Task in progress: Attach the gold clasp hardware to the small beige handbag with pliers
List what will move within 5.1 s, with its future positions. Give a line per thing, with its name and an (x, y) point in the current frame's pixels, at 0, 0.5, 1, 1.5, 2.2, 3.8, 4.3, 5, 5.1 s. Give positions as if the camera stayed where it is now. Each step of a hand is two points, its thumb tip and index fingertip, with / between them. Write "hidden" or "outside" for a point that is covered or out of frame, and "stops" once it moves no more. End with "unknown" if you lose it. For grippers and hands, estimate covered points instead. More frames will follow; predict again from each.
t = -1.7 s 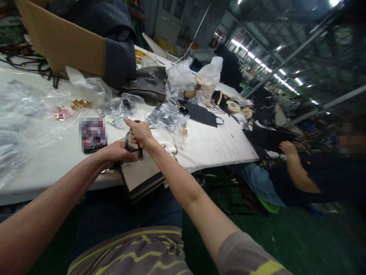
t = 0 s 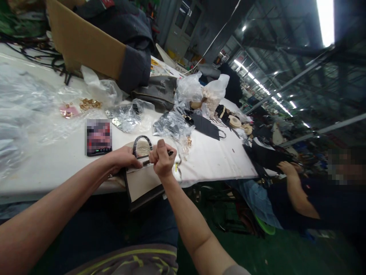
small beige handbag: (144, 183) (147, 182) (147, 185) (148, 181) (143, 183) (133, 191) (135, 178) stops
dark metal pliers: (150, 160) (158, 162) (160, 164) (172, 155) (161, 145) stops
left hand: (144, 167)/(143, 162) (148, 170)/(146, 164) (148, 169)/(144, 164) (150, 169)/(143, 163) (145, 169)/(139, 168) (124, 166)/(120, 156) (120, 160)/(120, 153) stops
right hand: (159, 139)/(159, 156) (170, 136)/(169, 153) (164, 138)/(163, 156) (162, 130)/(170, 139) (160, 150)/(154, 150) (153, 163)/(151, 154) (151, 158)/(148, 152) (149, 159)/(149, 156) (150, 159)/(149, 157)

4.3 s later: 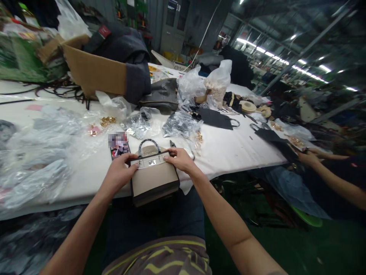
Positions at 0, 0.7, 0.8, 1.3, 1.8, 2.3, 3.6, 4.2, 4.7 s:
left hand: (139, 164)/(138, 158) (138, 163)/(138, 158) (138, 163)/(139, 158) (140, 163)/(140, 159) (138, 163)/(139, 159) (138, 168)/(138, 164) (142, 166)/(145, 162) stops
right hand: (164, 159)/(161, 154) (163, 159)/(163, 157) (163, 159)/(163, 158) (164, 159)/(167, 159) (164, 160)/(162, 157) (164, 163)/(162, 162) (164, 162)/(161, 155) stops

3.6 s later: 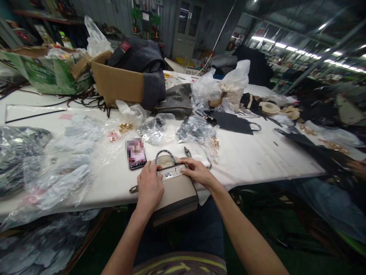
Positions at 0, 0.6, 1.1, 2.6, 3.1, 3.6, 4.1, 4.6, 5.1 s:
small beige handbag: (174, 192) (174, 193) (174, 194) (178, 194) (178, 194) (182, 194) (179, 194) (180, 190) (180, 194)
left hand: (159, 174)/(161, 169) (159, 175)/(162, 170) (159, 175)/(162, 171) (167, 178)/(169, 169) (170, 178)/(177, 167) (179, 176)/(180, 176) (180, 176)/(182, 165) (181, 176)/(184, 165) (182, 176)/(182, 163)

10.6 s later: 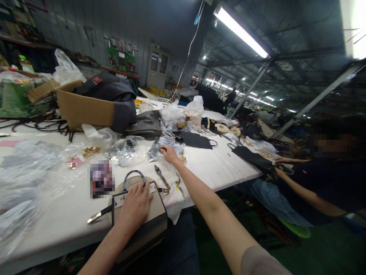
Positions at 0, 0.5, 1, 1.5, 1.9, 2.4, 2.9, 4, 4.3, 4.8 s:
small beige handbag: (143, 216) (143, 216) (143, 217) (143, 217) (139, 219) (138, 218) (136, 224) (135, 221) stops
left hand: (150, 194)/(150, 183) (150, 194)/(150, 183) (150, 194)/(150, 183) (145, 191)/(143, 178) (117, 200)/(115, 188) (117, 199)/(118, 196) (118, 202)/(114, 205) unknown
right hand: (161, 150)/(159, 151) (163, 150)/(160, 151) (161, 150)/(158, 146) (151, 186)/(146, 184) (151, 188)/(146, 185) (144, 197)/(137, 196) (145, 197)/(137, 195) (119, 205)/(121, 205) (123, 197)/(119, 199) (128, 194)/(119, 185)

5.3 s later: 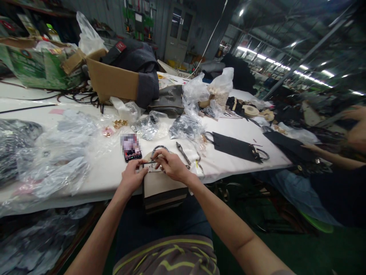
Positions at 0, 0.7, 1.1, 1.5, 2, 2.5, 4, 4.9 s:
right hand: (156, 160)/(154, 159) (155, 154)/(149, 154) (147, 157)/(145, 156) (146, 157)/(144, 155) (147, 157)/(144, 155) (148, 159)/(146, 155) (152, 175)/(150, 165) (152, 167)/(149, 169)

